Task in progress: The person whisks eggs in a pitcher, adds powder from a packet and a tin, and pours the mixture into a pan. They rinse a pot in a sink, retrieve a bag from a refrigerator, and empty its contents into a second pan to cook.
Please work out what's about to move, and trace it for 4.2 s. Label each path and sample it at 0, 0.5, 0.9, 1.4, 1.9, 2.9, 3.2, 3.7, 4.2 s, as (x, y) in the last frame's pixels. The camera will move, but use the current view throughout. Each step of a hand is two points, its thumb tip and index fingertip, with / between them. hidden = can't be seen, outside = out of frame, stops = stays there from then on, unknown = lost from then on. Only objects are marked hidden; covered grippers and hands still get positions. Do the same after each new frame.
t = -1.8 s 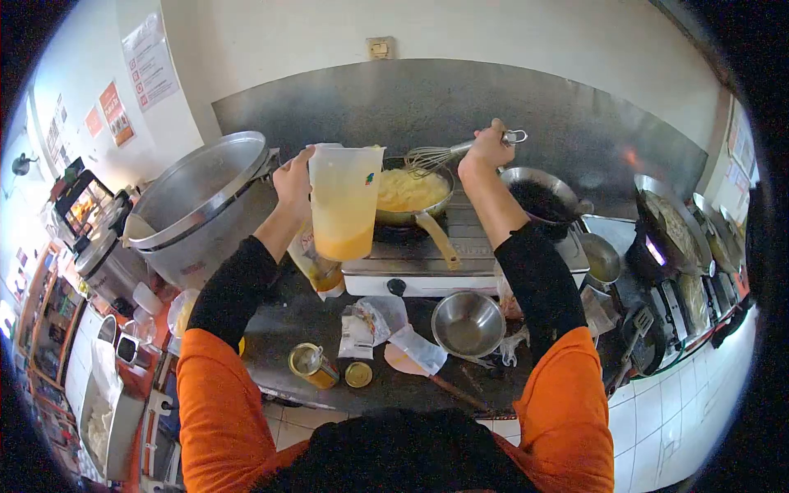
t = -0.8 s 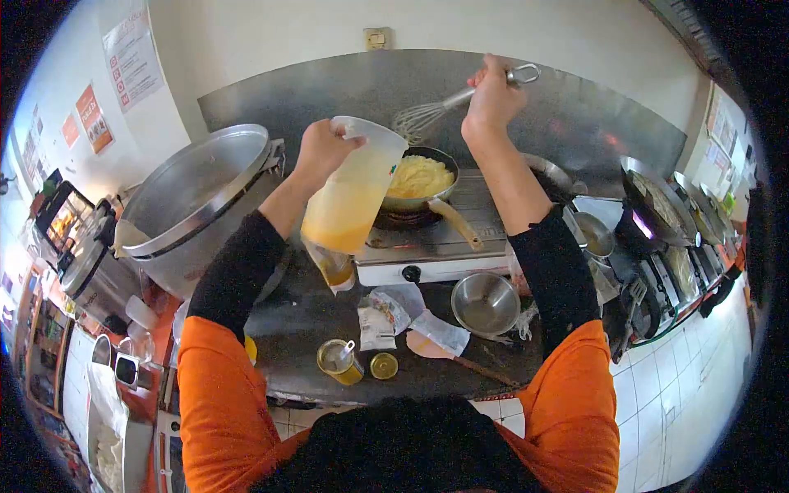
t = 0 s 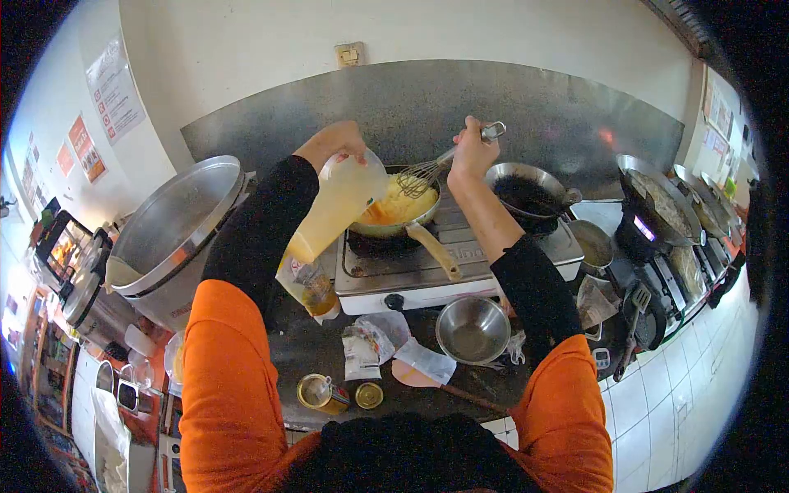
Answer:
translucent plastic pitcher with egg mixture: (338, 205) (344, 182) (333, 158) (341, 138) (339, 134) (325, 135) (291, 250) (235, 313) (266, 346)
steel balloon whisk: (449, 157) (449, 157) (450, 158) (451, 161) (451, 164) (406, 95) (368, 192) (254, 308) (275, 332)
left hand: (365, 168)/(343, 160) (371, 165)/(369, 151) (366, 171)/(375, 161) (354, 171)/(358, 168) (349, 161)/(350, 161) (295, 171)/(278, 169) (274, 318)/(252, 307) (232, 352)/(228, 365) (260, 372)/(256, 371)
right hand: (468, 117)/(473, 127) (470, 118)/(470, 128) (471, 121)/(472, 131) (474, 125)/(476, 134) (478, 129)/(478, 137) (457, 34)/(463, 54) (337, 129)/(380, 175) (264, 323)/(268, 266) (542, 328)/(543, 318)

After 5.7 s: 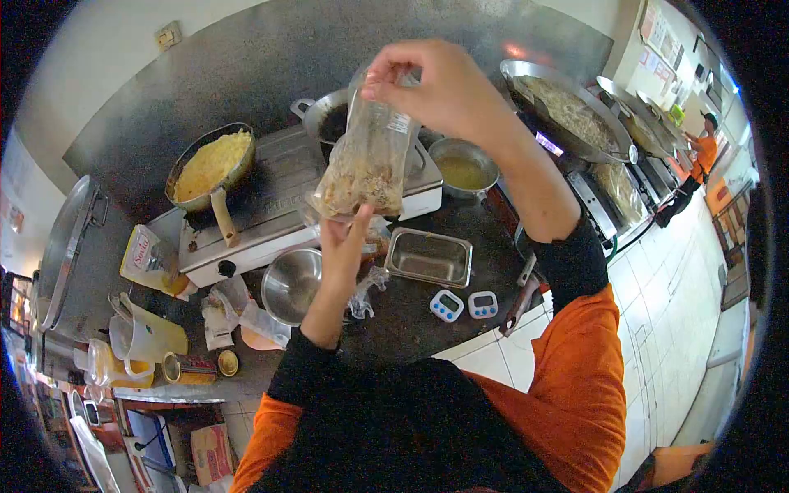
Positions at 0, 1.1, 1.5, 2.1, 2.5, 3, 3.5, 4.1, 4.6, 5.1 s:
clear bag of pale beige food: (367, 154) (433, 244) (441, 242) (441, 242) (441, 242) (441, 242) (441, 242) hidden hidden hidden
clear bag of reddish food: (351, 228) (359, 205) (287, 206) (224, 367) (236, 363) (248, 352) (333, 326) (555, 310) (621, 279) (663, 278)
two-handled wok with dark sauce residue: (333, 117) (333, 117) (333, 117) (358, 116) (359, 119) (367, 120) (494, 173) (626, 382) (655, 376) (682, 368)
small black ladle: hidden (380, 131) (380, 131) (380, 131) (374, 134) (373, 137) (519, 215) (610, 412) (639, 400) (671, 383)
left hand: (364, 208)/(348, 192) (325, 207)/(326, 198) (237, 224)/(235, 218) (196, 379)/(191, 377) (205, 380)/(199, 381) (216, 367)/(208, 365) (292, 332)/(285, 327) (552, 304)/(547, 302) (625, 272)/(622, 269) (669, 269)/(665, 269)
right hand: (369, 93)/(378, 79) (415, 185)/(418, 174) (411, 182)/(418, 171) (421, 101)/(428, 112) (429, 112)/(432, 120) (425, 117)/(425, 120) (596, 222)/(592, 215) (642, 431)/(635, 428) (659, 421)/(654, 418) (684, 402)/(682, 399)

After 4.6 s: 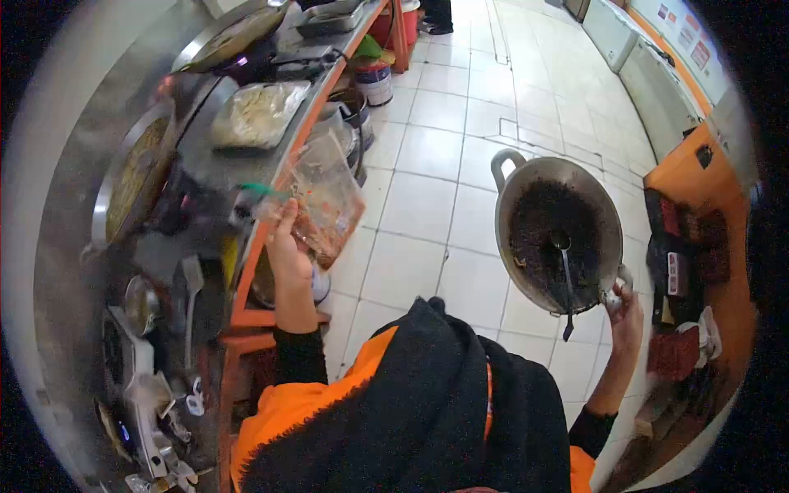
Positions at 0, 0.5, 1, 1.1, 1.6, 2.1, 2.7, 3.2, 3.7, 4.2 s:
clear bag of reddish food: (318, 200) (465, 70) (492, 43) (508, 39) (548, 4) outside outside outside stops
two-handled wok with dark sauce residue: (558, 234) (612, 128) (602, 54) (604, 53) (601, 26) outside outside outside outside outside
small black ladle: (566, 277) (615, 160) (607, 71) (609, 69) (604, 36) outside outside outside outside outside
left hand: (290, 204)/(290, 200) (445, 61)/(441, 66) (487, 44)/(487, 47) (500, 36)/(500, 39) (538, 1)/(537, 2) outside outside outside outside outside
right hand: (631, 288)/(619, 279) (654, 182)/(648, 180) (633, 86)/(629, 86) (634, 84)/(630, 84) (623, 48)/(620, 48) (596, 5)/(594, 5) outside outside outside outside

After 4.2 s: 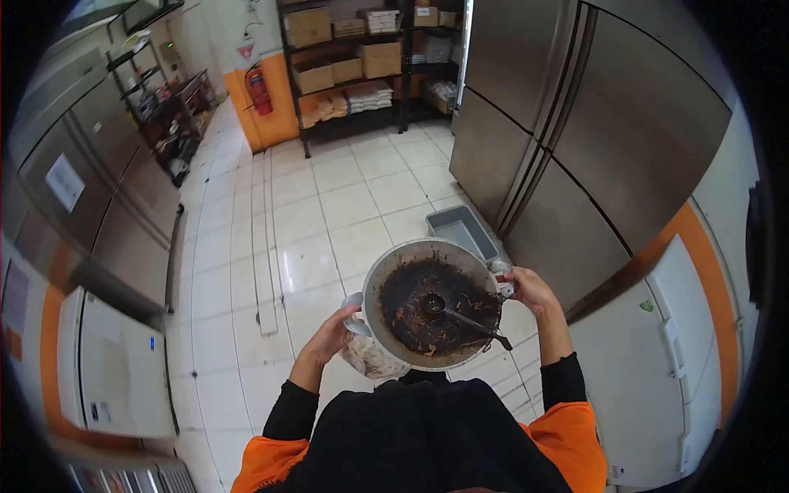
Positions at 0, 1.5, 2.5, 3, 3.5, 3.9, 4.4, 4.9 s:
clear bag of reddish food: (372, 355) (392, 69) (436, 43) (449, 40) (479, 47) (472, 41) hidden hidden
two-handled wok with dark sauce residue: (432, 304) (431, 51) (432, 53) (432, 54) (432, 54) (432, 54) (430, 65) (431, 65)
small black ladle: (466, 320) (430, 54) hidden hidden hidden (429, 51) (431, 66) (400, 78)
left hand: (348, 306)/(363, 308) (386, 71)/(389, 71) (432, 42)/(435, 45) (447, 39)/(450, 41) (482, 43)/(482, 45) (438, 53)/(438, 54) (410, 62)/(411, 64) (385, 75)/(385, 77)
right hand: (507, 272)/(499, 275) (449, 64)/(446, 66) (461, 62)/(464, 62) (442, 62)/(444, 59) (441, 76)/(442, 73) (444, 75)/(442, 72) (445, 69)/(447, 71) (447, 69)/(445, 72)

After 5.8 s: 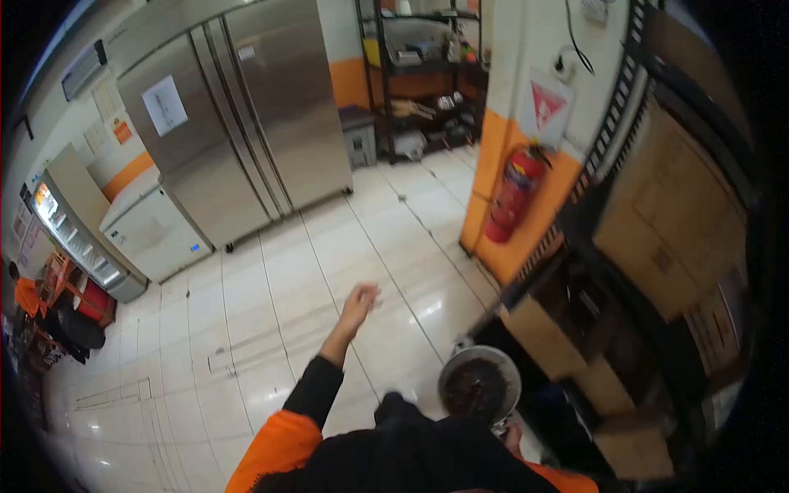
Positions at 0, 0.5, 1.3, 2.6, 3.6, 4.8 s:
two-handled wok with dark sauce residue: (478, 386) (381, 197) (448, 100) (516, 53) (500, 58) (500, 58)
small black ladle: (483, 401) (391, 219) (451, 107) (501, 55) (507, 53) (494, 54)
left hand: (374, 291)/(375, 287) (278, 294)/(279, 301) (452, 111)/(454, 118) (501, 57)/(502, 59) (509, 61)/(508, 62) (497, 58)/(496, 58)
right hand: (507, 422)/(506, 415) (417, 219)/(418, 216) (465, 116)/(468, 116) (529, 64)/(529, 64) (501, 52)/(500, 50) (495, 57)/(494, 58)

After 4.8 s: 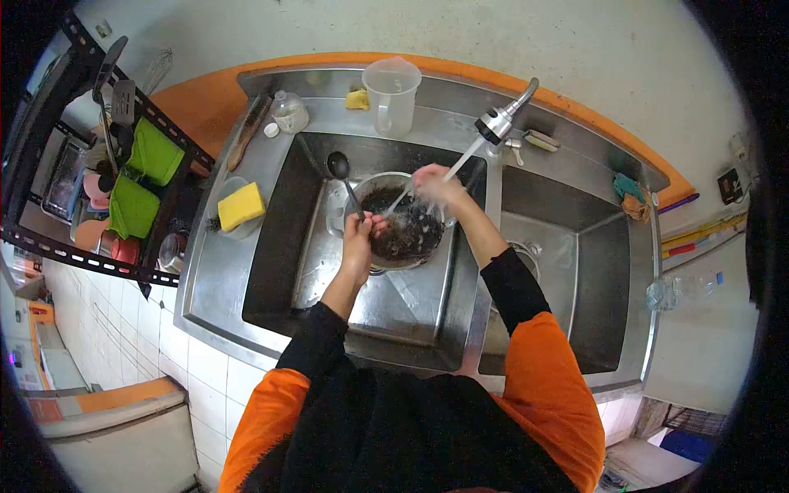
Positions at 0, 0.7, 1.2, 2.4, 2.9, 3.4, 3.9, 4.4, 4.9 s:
small black ladle: (351, 195) (397, 160) (388, 167) (403, 162) (395, 159) (301, 215) (243, 276) (248, 277) (234, 280)
left hand: (369, 218)/(371, 215) (423, 180)/(425, 175) (424, 173)/(428, 177) (432, 162)/(444, 176) (412, 161)/(424, 161) (319, 210)/(339, 209) (259, 269)/(276, 294) (264, 275)/(277, 297) (252, 283)/(260, 295)
right hand: (414, 186)/(408, 186) (414, 176)/(417, 176) (415, 175)/(409, 172) (447, 149)/(441, 148) (447, 155)/(436, 162) (430, 185)/(427, 183) (418, 193)/(413, 192) (425, 186)/(415, 187) (516, 165)/(519, 163)

